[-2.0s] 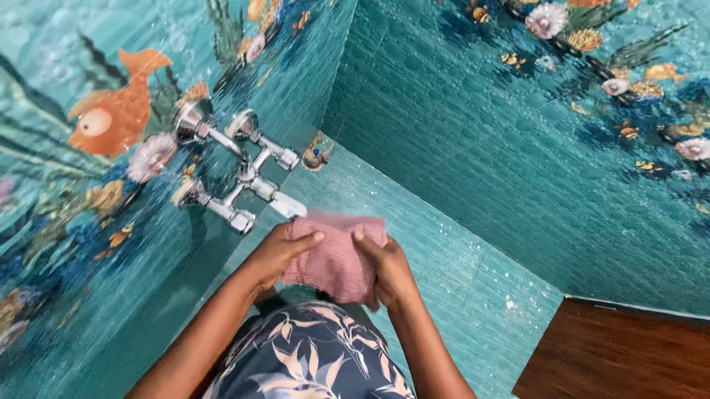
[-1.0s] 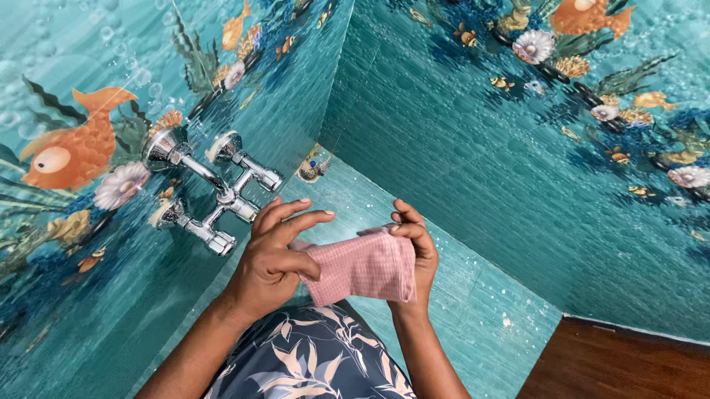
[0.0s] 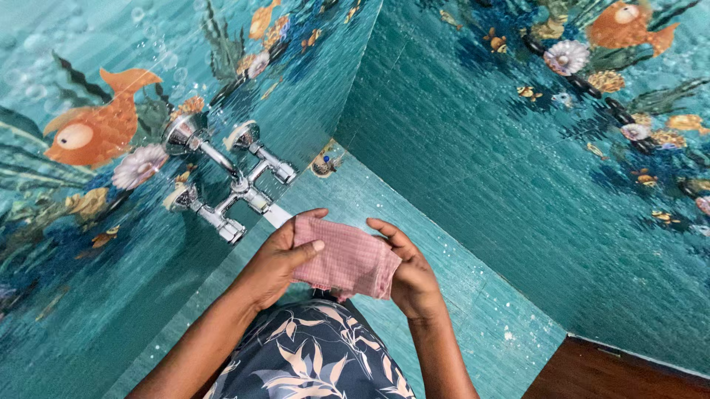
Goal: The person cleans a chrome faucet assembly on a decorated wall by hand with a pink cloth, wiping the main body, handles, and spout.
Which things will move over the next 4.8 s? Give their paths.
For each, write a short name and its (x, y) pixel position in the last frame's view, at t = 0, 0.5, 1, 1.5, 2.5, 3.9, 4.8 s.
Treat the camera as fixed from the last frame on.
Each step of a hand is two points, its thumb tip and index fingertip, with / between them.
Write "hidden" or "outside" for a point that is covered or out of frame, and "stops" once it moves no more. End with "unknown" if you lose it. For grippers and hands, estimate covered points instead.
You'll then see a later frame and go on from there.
pink cloth: (344, 258) (322, 198) (268, 141) (258, 141) (287, 177) (275, 205) (279, 199)
left hand: (317, 242)/(327, 215) (268, 217)/(240, 189) (264, 201)/(238, 179) (263, 199)/(237, 182) (252, 193)/(240, 182) (240, 187)/(237, 176) (242, 192)/(238, 181)
right hand: (389, 263)/(369, 224) (333, 207)/(329, 187) (271, 175)/(260, 151) (270, 179)/(247, 156) (295, 203)/(286, 182) (280, 198)/(273, 190) (272, 234)/(263, 217)

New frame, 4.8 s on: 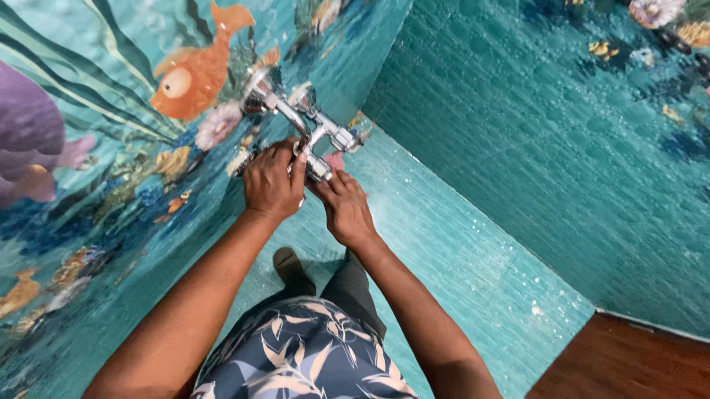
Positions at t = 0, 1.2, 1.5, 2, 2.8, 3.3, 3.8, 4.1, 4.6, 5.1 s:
pink cloth: (333, 164) (336, 166) (334, 203) (340, 197) (338, 196) (340, 190) (339, 182) (340, 173) (337, 170) (333, 195)
left hand: (302, 155)/(295, 143) (307, 154)/(295, 139) stops
right hand: (326, 201)/(316, 184) (315, 189)/(319, 180) (336, 194)/(344, 185) (340, 180)/(337, 174) (342, 178)/(340, 174) (342, 176)/(340, 169) (336, 189)/(339, 184) (317, 183)/(318, 183) (318, 188)/(316, 184) (339, 184)/(345, 182)

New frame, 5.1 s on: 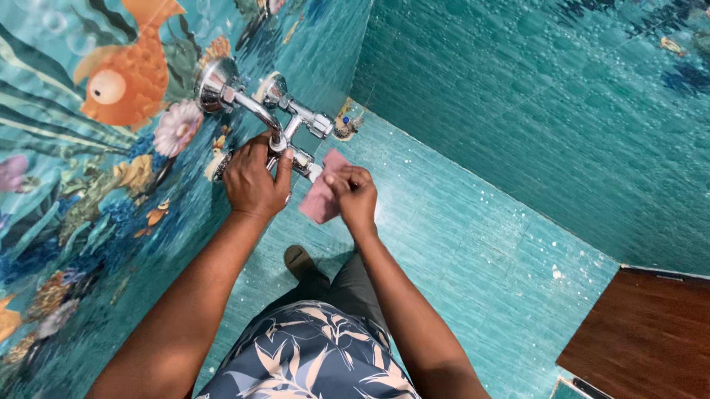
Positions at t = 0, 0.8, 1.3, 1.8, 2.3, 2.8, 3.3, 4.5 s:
pink cloth: (323, 191) (330, 207) (337, 205) (322, 209) (332, 194) (323, 189) (328, 176) (325, 181)
right hand: (327, 179)/(334, 177) (348, 194)/(343, 190) (350, 188)/(346, 187) (339, 194)/(343, 197) (338, 189)/(342, 182) (321, 190)/(321, 178) (315, 198)/(305, 189) (322, 201)/(311, 195)

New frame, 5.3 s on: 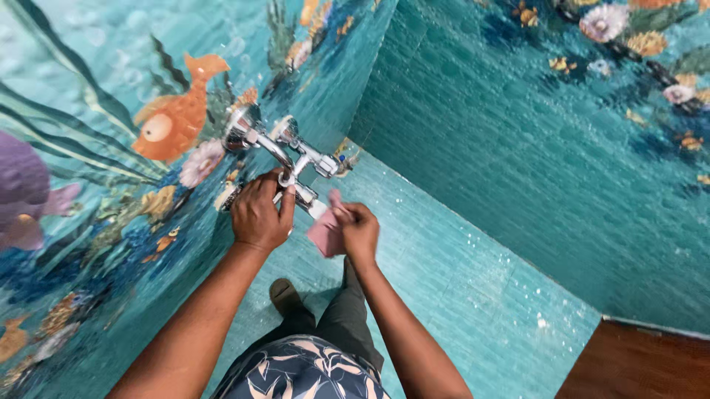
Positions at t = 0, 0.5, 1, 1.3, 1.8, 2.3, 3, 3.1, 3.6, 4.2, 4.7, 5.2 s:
pink cloth: (327, 229) (299, 191) (313, 203) (306, 196) (311, 205) (285, 229) (300, 228) (309, 229) (301, 229) (280, 197) (270, 195) (250, 222)
left hand: (292, 186)/(282, 169) (283, 191)/(282, 167) (286, 197)/(288, 168) (286, 199)/(287, 169) (255, 210)/(260, 183) (276, 248)/(252, 234) (300, 216)/(305, 222) (286, 208)/(302, 218) (276, 217)/(286, 216) (290, 207)/(255, 199) (265, 215)/(250, 206) (213, 259)/(203, 250)
right hand: (337, 211)/(342, 209) (302, 210)/(297, 202) (314, 219)/(300, 216) (311, 220)/(293, 213) (328, 218)/(317, 201) (289, 238)/(277, 205) (337, 274)/(315, 245) (346, 270)/(328, 245) (358, 266)/(346, 250) (369, 273)/(354, 255) (297, 236)/(272, 204) (259, 202)/(257, 190)

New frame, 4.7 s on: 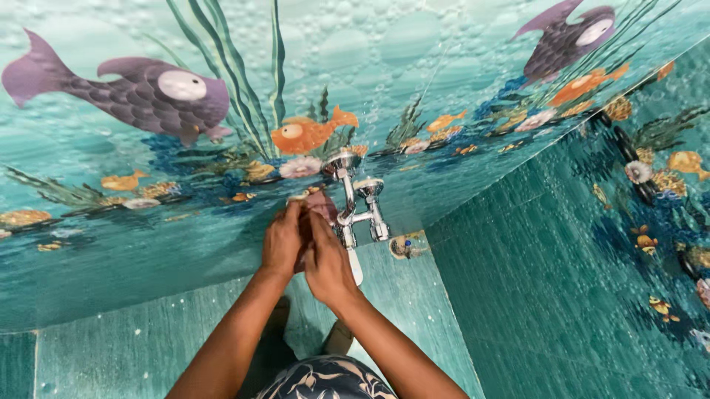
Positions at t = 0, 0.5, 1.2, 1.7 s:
pink cloth: (318, 206) (291, 215) (291, 198) (293, 211)
left hand: (304, 217)/(300, 203) (251, 221)/(250, 210) (254, 220)/(261, 213) (243, 224)/(248, 216)
right hand: (314, 247)/(315, 213) (308, 205)/(313, 196) (279, 212)/(281, 205) (285, 229)/(279, 217)

